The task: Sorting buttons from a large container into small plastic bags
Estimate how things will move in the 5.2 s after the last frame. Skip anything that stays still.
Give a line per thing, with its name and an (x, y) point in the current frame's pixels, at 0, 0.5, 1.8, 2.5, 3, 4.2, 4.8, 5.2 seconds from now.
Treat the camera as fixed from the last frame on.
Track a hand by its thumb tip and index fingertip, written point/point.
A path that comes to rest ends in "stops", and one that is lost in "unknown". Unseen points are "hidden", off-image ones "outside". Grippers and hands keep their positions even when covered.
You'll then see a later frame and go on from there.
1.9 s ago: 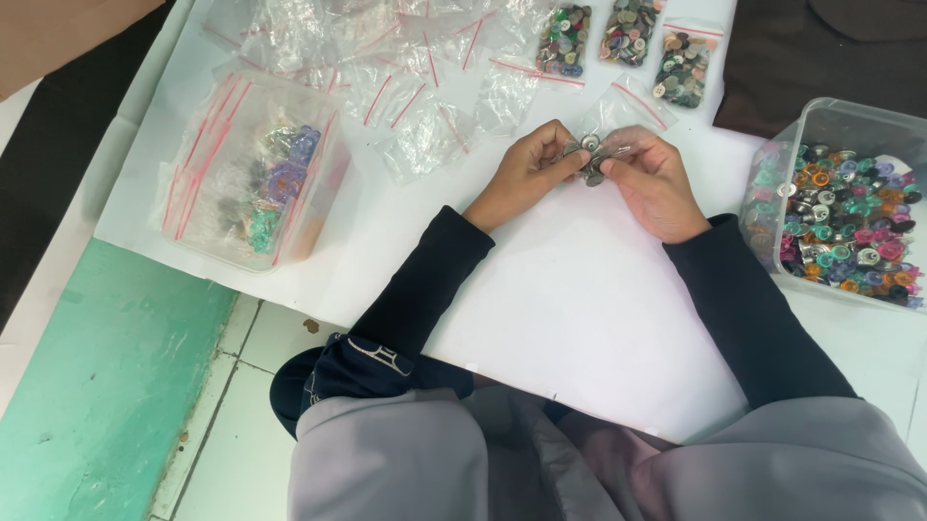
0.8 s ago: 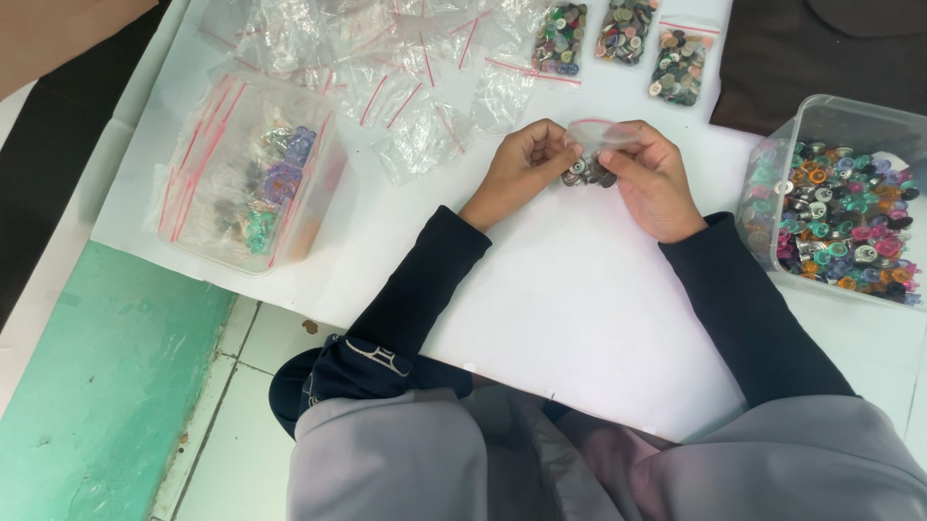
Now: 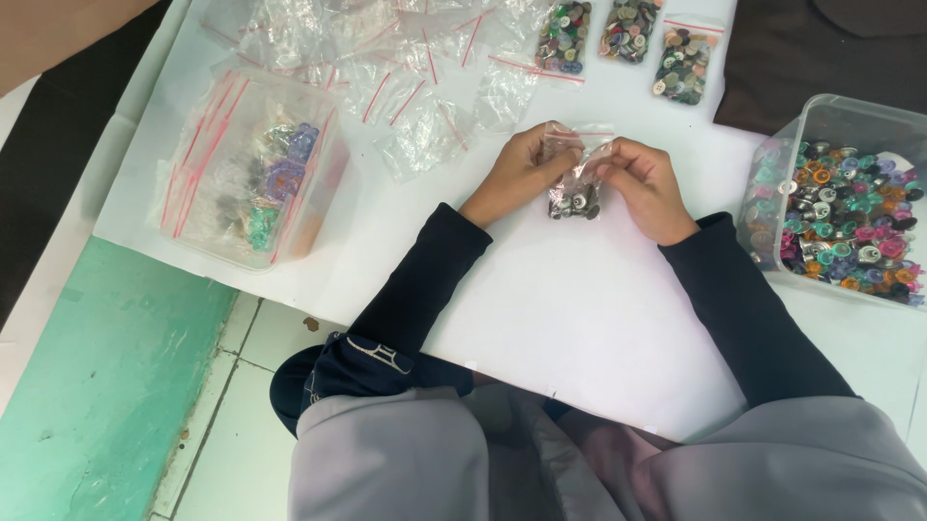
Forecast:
small zip bag of dark metallic buttons: (577, 178) (579, 186) (577, 201) (585, 181) (576, 203) (574, 162) (603, 135) (597, 143)
left hand: (574, 153)/(580, 149) (573, 139)/(574, 151) (587, 155)/(590, 164) (575, 132)/(578, 155) (582, 155)/(582, 163) (556, 115)/(558, 142) (581, 164)/(575, 157) (587, 172)/(582, 163)
right hand: (594, 163)/(587, 169) (608, 151)/(606, 157) (593, 159)/(596, 164) (615, 135)/(623, 157) (585, 163)/(592, 172) (578, 178)/(570, 172) (611, 148)/(602, 135) (592, 151)/(599, 146)

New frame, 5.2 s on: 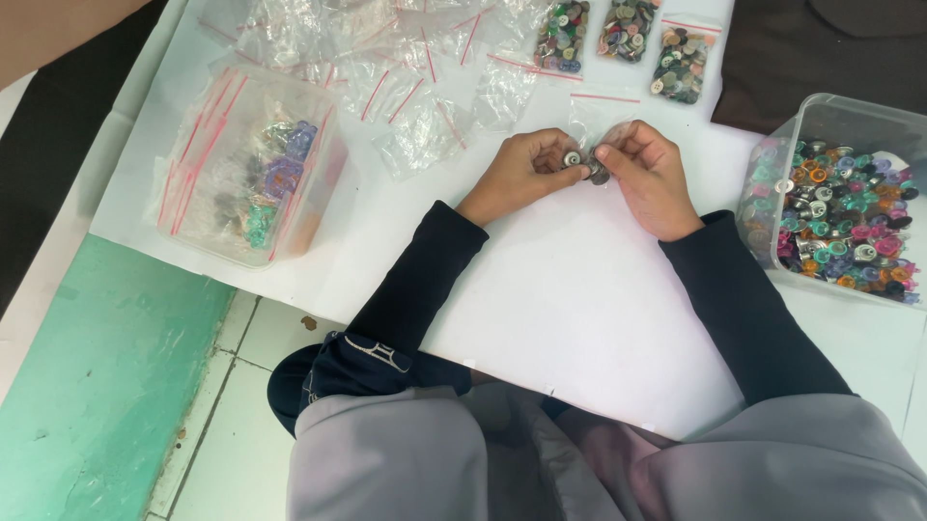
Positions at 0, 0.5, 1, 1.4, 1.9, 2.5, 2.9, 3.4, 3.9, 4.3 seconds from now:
small zip bag of dark metallic buttons: (595, 142) (594, 144) (592, 147) (593, 152) (590, 147) (579, 150) (550, 175) (323, 199) (204, 220) (229, 225)
left hand: (585, 171)/(580, 162) (583, 169)/(573, 168) (586, 171)/(569, 173) (593, 177)/(571, 174) (582, 154)/(586, 148) (582, 168)/(585, 157) (548, 193)/(546, 174) (336, 233)/(308, 227) (181, 232)/(164, 212) (181, 233)/(165, 224)
right hand: (590, 150)/(597, 145) (600, 161)/(609, 139) (593, 160)/(598, 154) (590, 163)/(593, 161) (603, 158)/(606, 150) (588, 160)/(589, 156) (552, 187)/(555, 183) (343, 203)/(346, 187) (216, 198)/(206, 198) (243, 205)/(227, 187)

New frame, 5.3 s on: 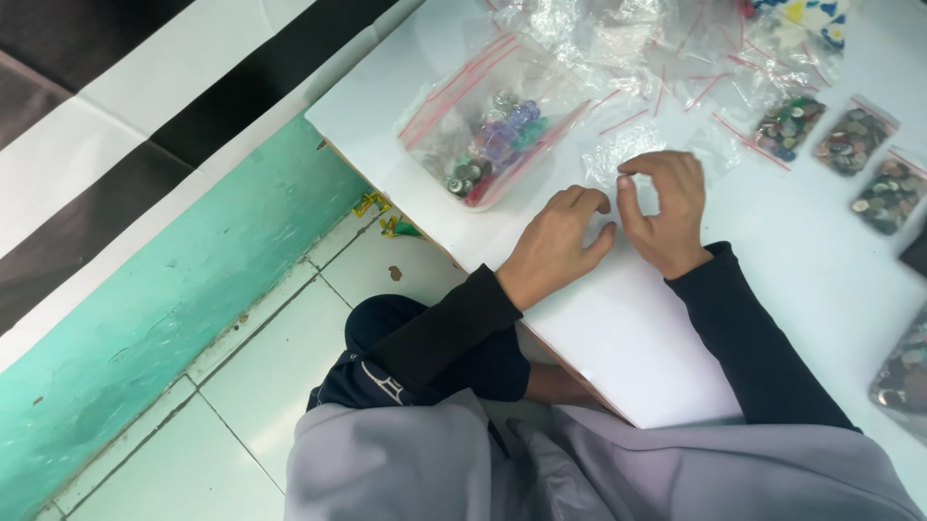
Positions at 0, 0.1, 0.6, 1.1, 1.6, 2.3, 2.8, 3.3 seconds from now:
left hand: (611, 227)/(608, 209) (607, 229)/(603, 211) (675, 245)/(674, 235) (789, 302)/(798, 292) outside (896, 349)/(914, 346) outside outside
right hand: (621, 173)/(620, 170) (621, 205)/(622, 196) (682, 244)/(687, 234) (829, 316)/(868, 279) outside (907, 399)/outside outside outside

